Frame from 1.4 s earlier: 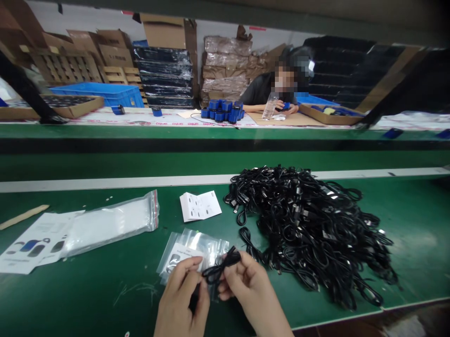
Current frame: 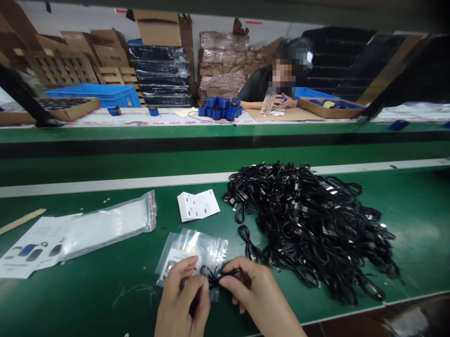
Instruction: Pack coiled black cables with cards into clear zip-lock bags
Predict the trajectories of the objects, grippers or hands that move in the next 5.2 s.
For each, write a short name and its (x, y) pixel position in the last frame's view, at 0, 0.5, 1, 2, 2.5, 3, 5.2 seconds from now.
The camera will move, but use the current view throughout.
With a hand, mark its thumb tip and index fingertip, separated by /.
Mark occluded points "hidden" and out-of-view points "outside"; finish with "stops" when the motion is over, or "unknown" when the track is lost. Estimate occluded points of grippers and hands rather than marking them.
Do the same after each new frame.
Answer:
coiled black cable: (219, 276) (201, 279) (191, 281) (185, 304) (187, 320) (189, 316) outside
clear zip-lock bag with card: (185, 271) (189, 275) (187, 278) (190, 305) (191, 317) (195, 312) (196, 324)
left hand: (200, 282)/(208, 284) (197, 289)/(207, 294) (192, 298)/(207, 310) (155, 278)/(167, 267) (163, 276)/(177, 284) unknown
right hand: (220, 277)/(219, 277) (211, 290)/(211, 277) (207, 291)/(200, 281) (199, 306)/(214, 303) (209, 299)/(213, 305) (212, 292)/(225, 297) (215, 315)/(209, 323)

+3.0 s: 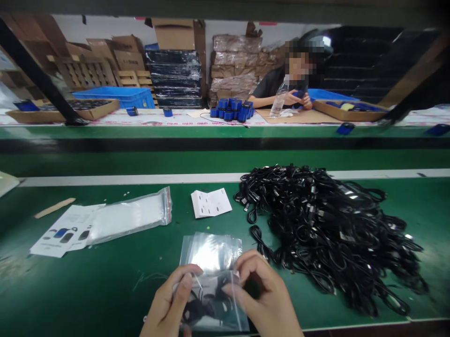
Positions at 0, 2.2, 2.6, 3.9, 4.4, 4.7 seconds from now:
coiled black cable: (206, 304) (207, 327) (212, 295) (212, 298) (204, 300) (201, 289)
clear zip-lock bag with card: (211, 301) (212, 313) (217, 293) (215, 300) (212, 296) (205, 282)
right hand: (227, 285)/(240, 291) (230, 307)/(224, 313) (235, 283)/(232, 295) (232, 318)/(227, 308) (226, 286)/(234, 304) (232, 279)/(233, 285)

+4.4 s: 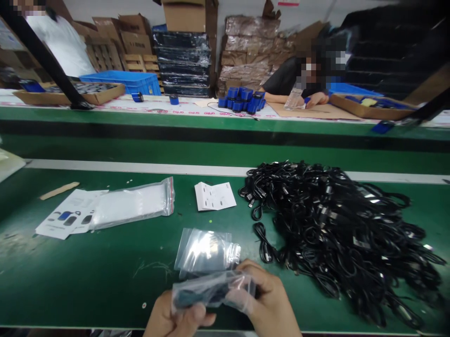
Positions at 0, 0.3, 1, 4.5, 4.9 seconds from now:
coiled black cable: (204, 295) (202, 285) (197, 293) hidden hidden
clear zip-lock bag with card: (212, 291) (206, 278) (202, 289) hidden hidden
clear zip-lock bag: (206, 251) (206, 251) (206, 251) (198, 287) (185, 269)
right hand: (227, 283)/(235, 301) (235, 278)/(235, 284) (224, 273)/(224, 288) (204, 287)/(197, 294) (208, 284)/(198, 286)

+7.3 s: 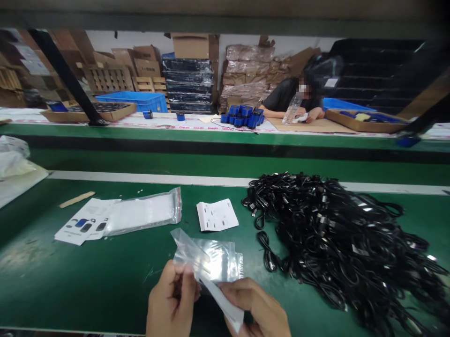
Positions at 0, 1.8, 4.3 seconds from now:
clear zip-lock bag: (193, 259) hidden (213, 295)
white printed card: (221, 301) hidden (213, 307)
coiled black cable: (268, 252) (268, 247) (212, 290)
right hand: (225, 300)/(220, 302) (265, 258)/(268, 251) (230, 296)/(230, 288)

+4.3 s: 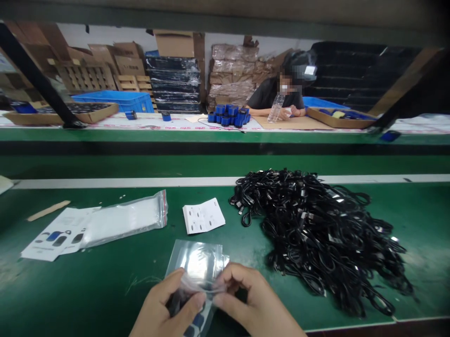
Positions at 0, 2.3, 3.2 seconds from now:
small stack of clear zip-lock bags: (199, 259) (192, 287) (211, 251)
right hand: (214, 299)/(214, 291) (202, 278)/(201, 279) (220, 258)/(222, 238)

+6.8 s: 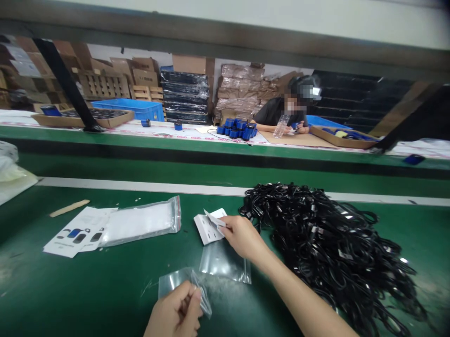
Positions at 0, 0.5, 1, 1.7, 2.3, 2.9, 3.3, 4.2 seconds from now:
clear zip-lock bag: (183, 281) (182, 273) (177, 277) (188, 268) hidden hidden (191, 281) (192, 282)
white printed card: (216, 222) (210, 314) (213, 314) (215, 308) (204, 292) (194, 284) (189, 279) (188, 279)
coiled black cable: (256, 227) (256, 227) (256, 227) (256, 227) (256, 227) (256, 227) (253, 228) (218, 297)
right hand: (224, 227)/(214, 227) (222, 315)/(219, 320) (209, 317)/(217, 320) (218, 305)/(212, 315) (221, 311)/(213, 327) (234, 282)/(220, 275) (258, 230)/(251, 232) (229, 302)/(223, 312)

